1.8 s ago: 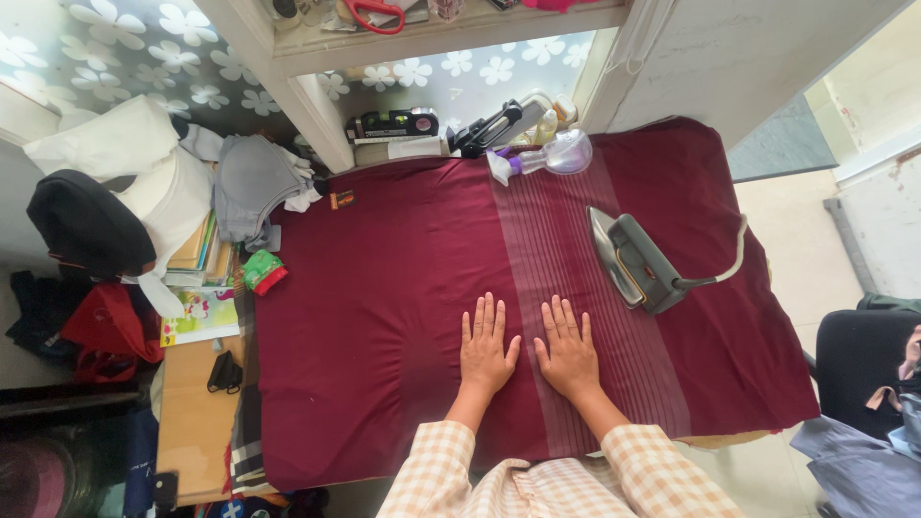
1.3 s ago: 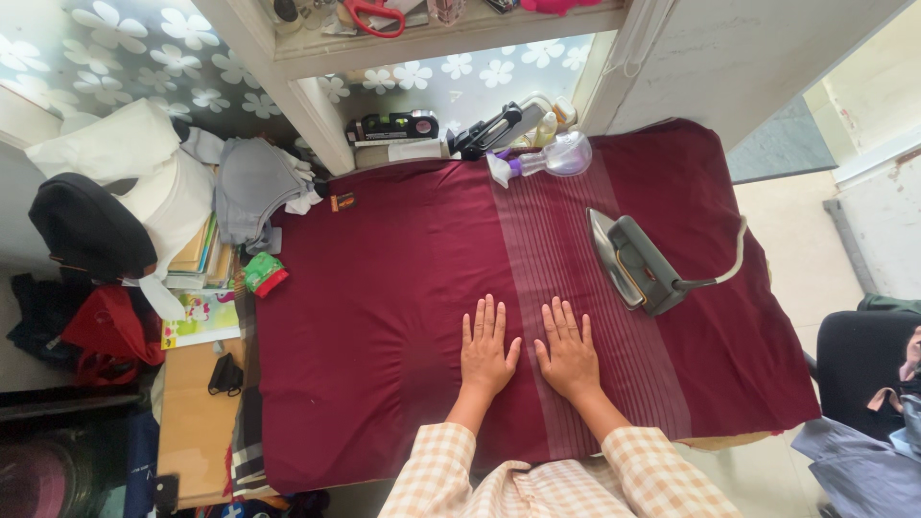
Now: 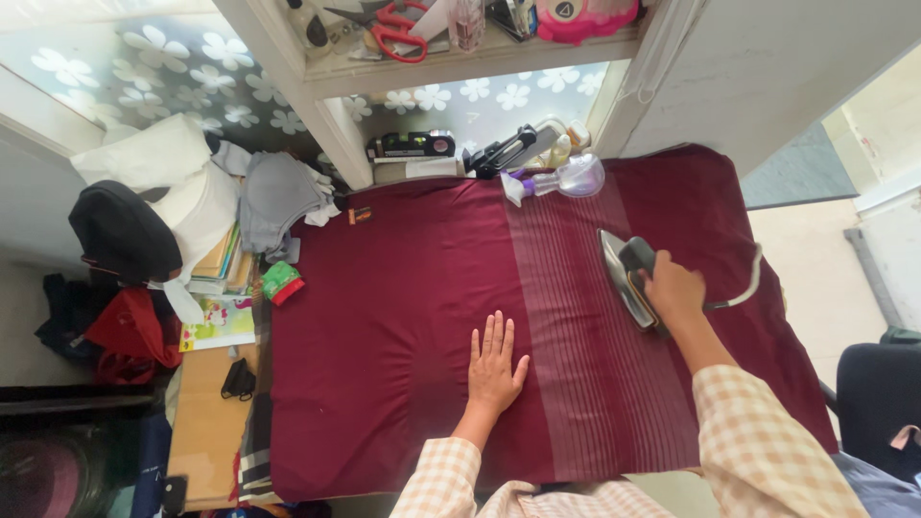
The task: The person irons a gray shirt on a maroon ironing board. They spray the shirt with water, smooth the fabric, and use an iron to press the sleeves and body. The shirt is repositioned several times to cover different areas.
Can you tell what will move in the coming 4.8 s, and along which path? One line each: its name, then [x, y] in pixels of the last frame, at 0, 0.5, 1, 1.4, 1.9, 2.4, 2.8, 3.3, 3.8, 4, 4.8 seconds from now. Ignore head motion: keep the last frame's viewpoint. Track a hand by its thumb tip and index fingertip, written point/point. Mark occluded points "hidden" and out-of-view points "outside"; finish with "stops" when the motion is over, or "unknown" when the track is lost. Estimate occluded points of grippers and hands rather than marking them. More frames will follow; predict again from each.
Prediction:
gray clothes iron: [635, 279] [566, 317] [695, 212] [649, 239] stops
left hand: [527, 356]/[508, 319] [490, 357]/[460, 329] [531, 378]/[511, 344] [550, 389]/[528, 354] [598, 456]/[582, 414] [628, 458]/[603, 420] [622, 428]/[606, 403] [469, 254]/[470, 238] [460, 180]/[463, 162] [465, 167]/[468, 150] [505, 93]/[486, 44]
right hand: [640, 268]/[660, 262] [561, 320]/[586, 313] [751, 199]/[725, 213] [694, 249]/[685, 242] [628, 430]/[636, 397] [657, 456]/[664, 420] [636, 402]/[630, 380] [543, 75]/[545, 69] [521, 16]/[532, 23] [508, 25]/[523, 20] [529, 22]/[546, 20]

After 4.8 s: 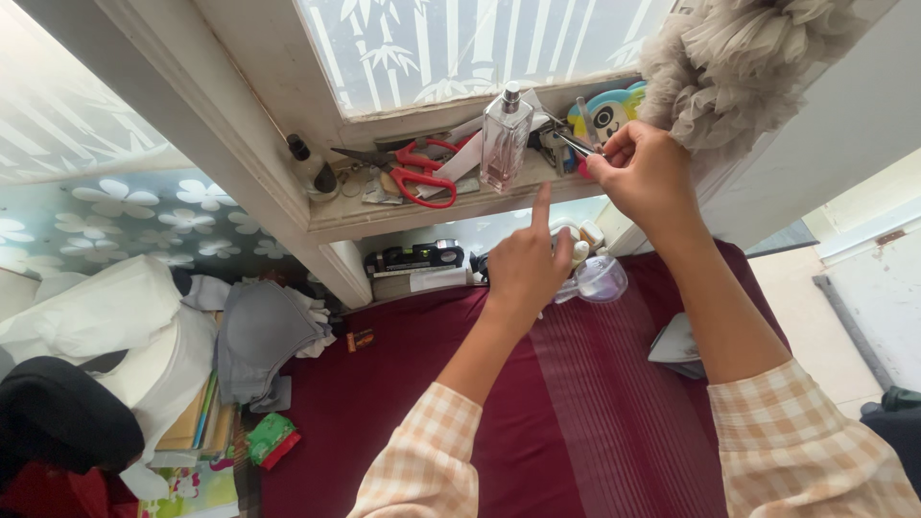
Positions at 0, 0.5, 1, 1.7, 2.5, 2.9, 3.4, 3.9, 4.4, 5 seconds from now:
small metal nail clipper: [576, 144] [577, 160] [579, 163] [582, 157] [572, 147] [563, 152] [569, 156] [573, 166] hidden hidden
left hand: [567, 233]/[540, 182] [549, 216]/[544, 150] [545, 216]/[548, 152] [557, 188]/[538, 145] [579, 209]/[541, 163] [575, 233]/[543, 180] [570, 286]/[547, 246] [661, 402]/[654, 421] outside outside
right hand: [590, 160]/[608, 156] [589, 167]/[606, 165] [592, 169]/[607, 168] [592, 163]/[606, 163] [576, 168]/[589, 167] [561, 177]/[580, 177] [554, 175]/[579, 161] [673, 394]/[664, 384] outside outside

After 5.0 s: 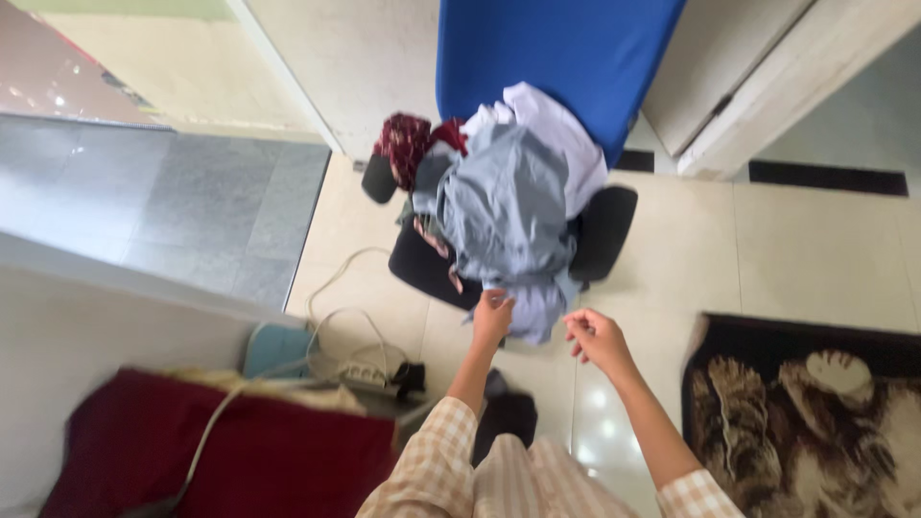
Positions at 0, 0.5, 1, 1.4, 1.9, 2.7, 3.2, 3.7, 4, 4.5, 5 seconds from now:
gray long-sleeved shirt: [504, 201] [526, 237] [549, 171] [547, 144] [384, 361] outside outside outside outside outside outside
left hand: [512, 302]/[501, 295] [503, 270]/[503, 280] [501, 25]/[511, 31] [421, 78]/[348, 21] outside/[118, 507] outside outside outside outside outside outside
right hand: [570, 327]/[565, 327] [566, 336]/[584, 301] [633, 136]/[630, 105] outside [324, 113]/[335, 101] outside outside outside outside outside outside

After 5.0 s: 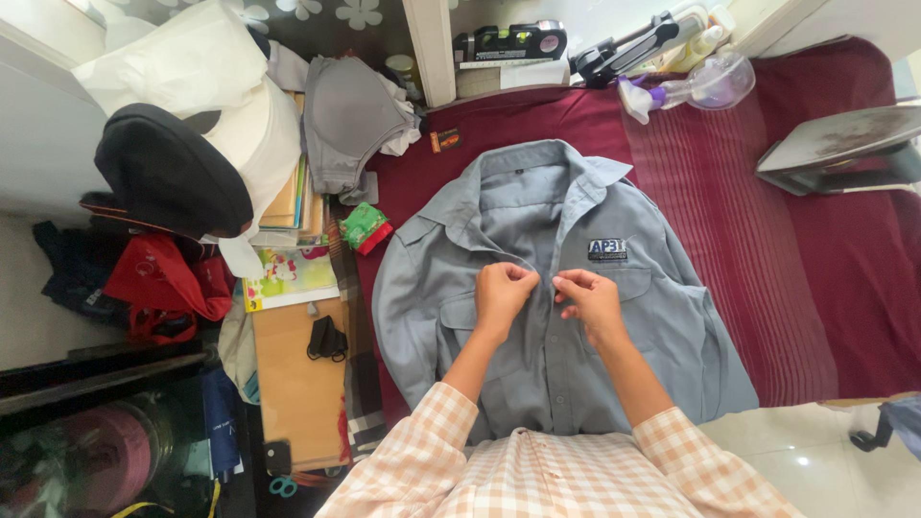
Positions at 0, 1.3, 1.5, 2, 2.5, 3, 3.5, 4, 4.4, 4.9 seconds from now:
gray long-sleeved shirt: [547, 298] [546, 298] [547, 295] [548, 297] [552, 300] [546, 294] [556, 306] [569, 327] [577, 340] [580, 344]
left hand: [535, 274]/[529, 281] [536, 274]/[540, 277] [531, 274]/[537, 276] [534, 266]/[538, 272] [543, 269]/[537, 277] [495, 231]/[493, 221] [500, 219]/[494, 219] [548, 239]/[544, 249] [581, 243]/[580, 256] [608, 264]/[595, 256]
right hand: [556, 280]/[554, 278] [550, 280]/[548, 278] [544, 278]/[545, 277] [541, 278]/[543, 279] [553, 272]/[557, 272] [574, 206]/[562, 204] [596, 211]/[593, 204] [617, 241]/[613, 230] [605, 276]/[606, 256] [621, 271]/[608, 251]

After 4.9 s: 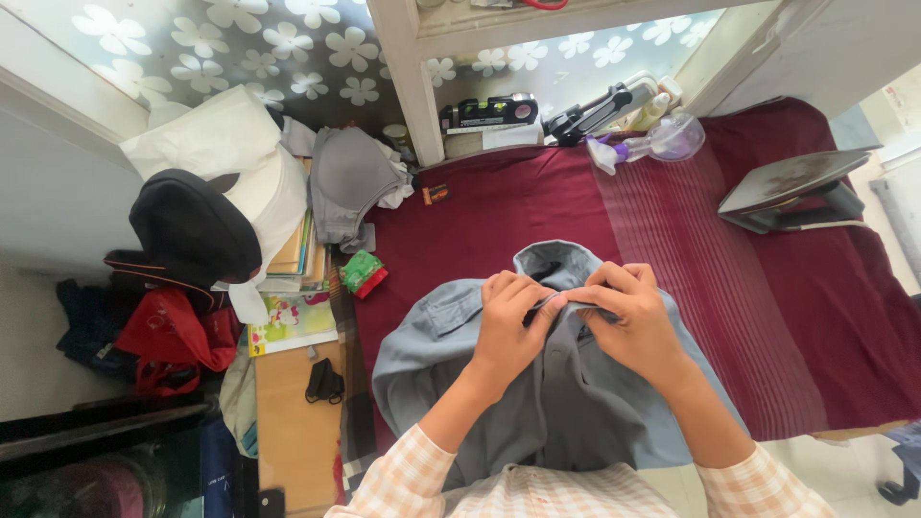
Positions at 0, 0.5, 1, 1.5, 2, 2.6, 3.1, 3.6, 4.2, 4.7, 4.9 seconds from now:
gray long-sleeved shirt: [550, 381] [545, 388] [546, 388] [547, 381] [541, 378] [540, 375] [537, 374] [543, 375] [516, 428] outside [506, 417]
left hand: [567, 305]/[556, 298] [559, 323]/[555, 312] [554, 309]/[553, 303] [511, 307]/[510, 295] [500, 271]/[505, 267] [517, 262]/[514, 266] [514, 284]/[486, 301] [527, 254]/[507, 268] [389, 382]/[382, 358] outside [330, 210]/[303, 255]
right hand: [582, 312]/[568, 294] [585, 320]/[572, 305] [572, 316]/[570, 298] [608, 286]/[598, 271] [610, 274]/[605, 264] [587, 276]/[576, 263] [555, 341]/[525, 309] [698, 400]/[723, 380] [688, 454]/[683, 438] [882, 428]/[869, 419] [915, 362]/[910, 359]

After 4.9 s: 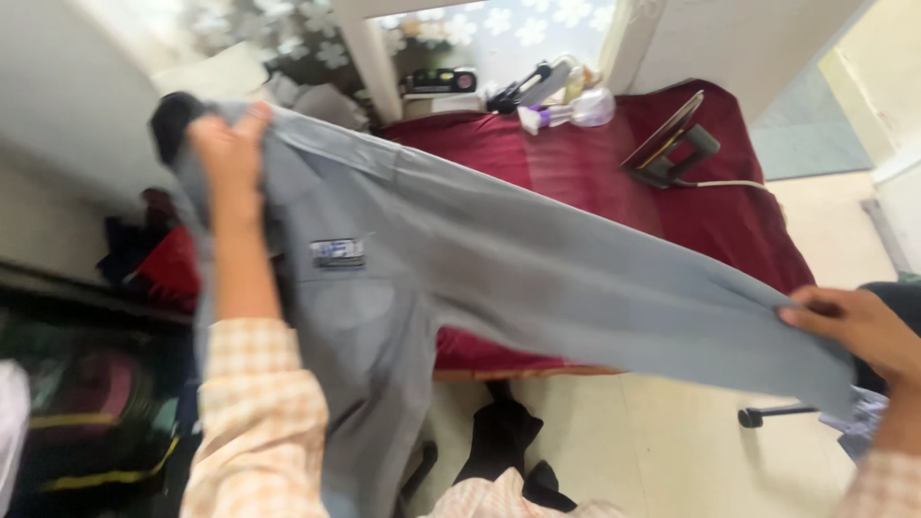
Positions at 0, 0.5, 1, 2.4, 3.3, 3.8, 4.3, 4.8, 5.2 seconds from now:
gray clothes iron: [671, 145] [671, 145] [671, 145] [671, 145] [671, 145] [671, 145] [690, 167] [597, 254] [540, 239]
gray long-sleeved shirt: [367, 281] [424, 241] [458, 242] [473, 230] [473, 230] [473, 230] [473, 230] [463, 235] [415, 219]
clear spray bottle with purple nozzle: [578, 111] [578, 111] [578, 111] [776, 323] [680, 296] [722, 310] [528, 175] [508, 165] [508, 165]
left hand: [262, 110]/[241, 142] [488, 260]/[482, 207] [543, 166]/[542, 139] [435, 263]/[437, 260] [566, 317]/[554, 320] [657, 336]/[624, 278] [535, 202]/[513, 158] [496, 309]/[482, 288] [463, 309]/[465, 296]
right hand: [783, 318]/[786, 319] [716, 288]/[741, 300] [728, 283]/[758, 273] [752, 302]/[730, 276] [656, 268]/[644, 251] [692, 271]/[680, 250] [685, 192]/[700, 177] [571, 285]/[587, 268] [546, 267]/[549, 248]

